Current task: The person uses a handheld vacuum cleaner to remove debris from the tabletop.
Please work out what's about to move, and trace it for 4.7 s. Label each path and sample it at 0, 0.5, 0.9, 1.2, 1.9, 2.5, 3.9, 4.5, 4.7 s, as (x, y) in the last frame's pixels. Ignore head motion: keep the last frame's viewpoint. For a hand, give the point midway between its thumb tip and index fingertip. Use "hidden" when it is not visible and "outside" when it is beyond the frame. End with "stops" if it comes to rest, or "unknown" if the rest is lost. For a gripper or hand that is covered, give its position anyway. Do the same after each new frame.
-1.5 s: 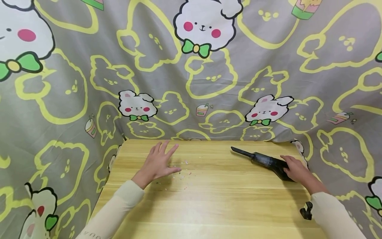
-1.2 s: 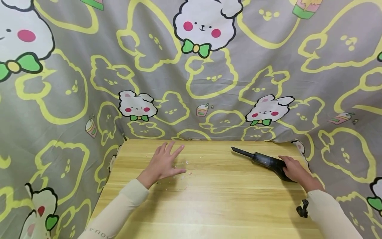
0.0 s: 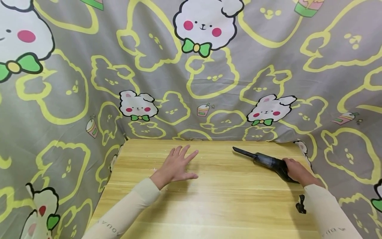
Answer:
black handheld vacuum cleaner: (270, 162) (269, 163) (268, 163) (267, 164) (265, 167) (260, 169) (250, 174) (248, 180) (247, 181)
left hand: (198, 165) (206, 167) (210, 169) (212, 169) (218, 171) (223, 171) (226, 169) (224, 173) (223, 174)
right hand: (289, 166) (287, 166) (286, 167) (285, 168) (283, 177) (278, 179) (267, 186) (264, 193) (263, 193)

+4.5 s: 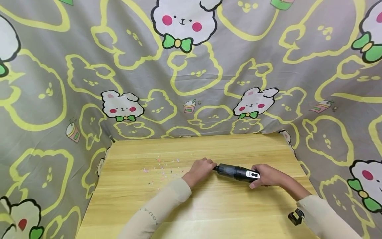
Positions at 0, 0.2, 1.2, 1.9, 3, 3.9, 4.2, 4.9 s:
black handheld vacuum cleaner: (236, 173) (236, 174) (232, 178) (232, 172) (230, 166) (226, 161) (224, 162) (222, 162)
left hand: (213, 168) (213, 169) (209, 173) (210, 168) (210, 163) (204, 160) (203, 161) (201, 163)
right hand: (252, 184) (251, 184) (248, 185) (248, 178) (245, 171) (239, 165) (237, 164) (236, 164)

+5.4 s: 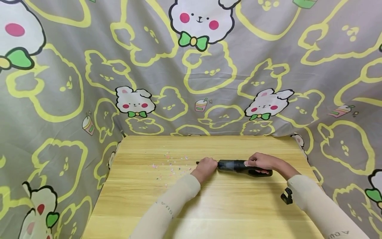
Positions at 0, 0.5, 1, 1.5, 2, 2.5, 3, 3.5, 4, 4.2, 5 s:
black handheld vacuum cleaner: (235, 166) (237, 169) (236, 172) (233, 177) (232, 180) (230, 182) (225, 183) (220, 184) (215, 185) (213, 185) (206, 186)
left hand: (212, 167) (214, 170) (213, 174) (211, 177) (208, 181) (206, 183) (202, 185) (196, 186) (192, 186) (189, 186) (182, 186)
right hand: (251, 168) (253, 171) (251, 175) (249, 179) (248, 184) (246, 185) (241, 186) (234, 187) (228, 188) (227, 188) (217, 189)

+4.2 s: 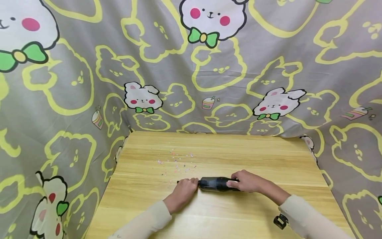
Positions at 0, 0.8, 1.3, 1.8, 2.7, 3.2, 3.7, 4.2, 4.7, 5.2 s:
black handheld vacuum cleaner: (218, 184) (210, 185) (204, 183) (201, 184) (210, 182) (214, 182) (219, 182) (223, 182) (227, 180) (229, 180)
left hand: (194, 184) (187, 183) (181, 182) (177, 181) (188, 179) (192, 178) (197, 177) (201, 177) (206, 175) (208, 173)
right hand: (232, 188) (222, 188) (215, 185) (212, 186) (222, 186) (227, 187) (231, 187) (237, 188) (240, 186) (243, 185)

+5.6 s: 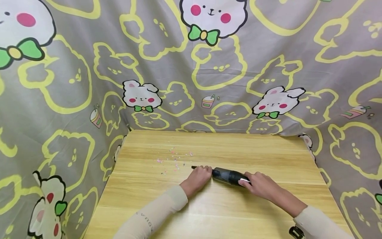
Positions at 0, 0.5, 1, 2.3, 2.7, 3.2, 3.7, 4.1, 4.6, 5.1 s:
black handheld vacuum cleaner: (229, 177) (227, 174) (225, 170) (224, 164) (222, 161) (218, 158) (217, 157) (225, 160) (237, 169) (241, 178)
left hand: (208, 171) (206, 169) (204, 165) (204, 159) (203, 156) (199, 153) (200, 151) (206, 154) (216, 163) (218, 173)
right hand: (242, 183) (241, 180) (238, 177) (236, 171) (234, 168) (229, 164) (228, 163) (237, 166) (250, 174) (256, 182)

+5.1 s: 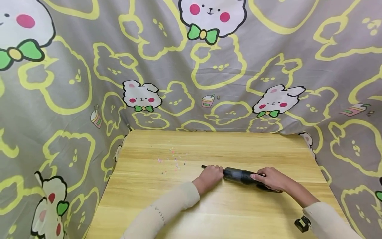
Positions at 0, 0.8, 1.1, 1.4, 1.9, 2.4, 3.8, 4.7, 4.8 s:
black handheld vacuum cleaner: (241, 177) (236, 183) (231, 181) (226, 178) (220, 174) (219, 172) (218, 165) (215, 161) (214, 160)
left hand: (219, 173) (214, 180) (209, 177) (204, 174) (200, 170) (198, 168) (199, 162) (197, 157) (195, 157)
right hand: (257, 181) (253, 188) (246, 186) (238, 182) (233, 178) (232, 177) (231, 170) (228, 166) (226, 166)

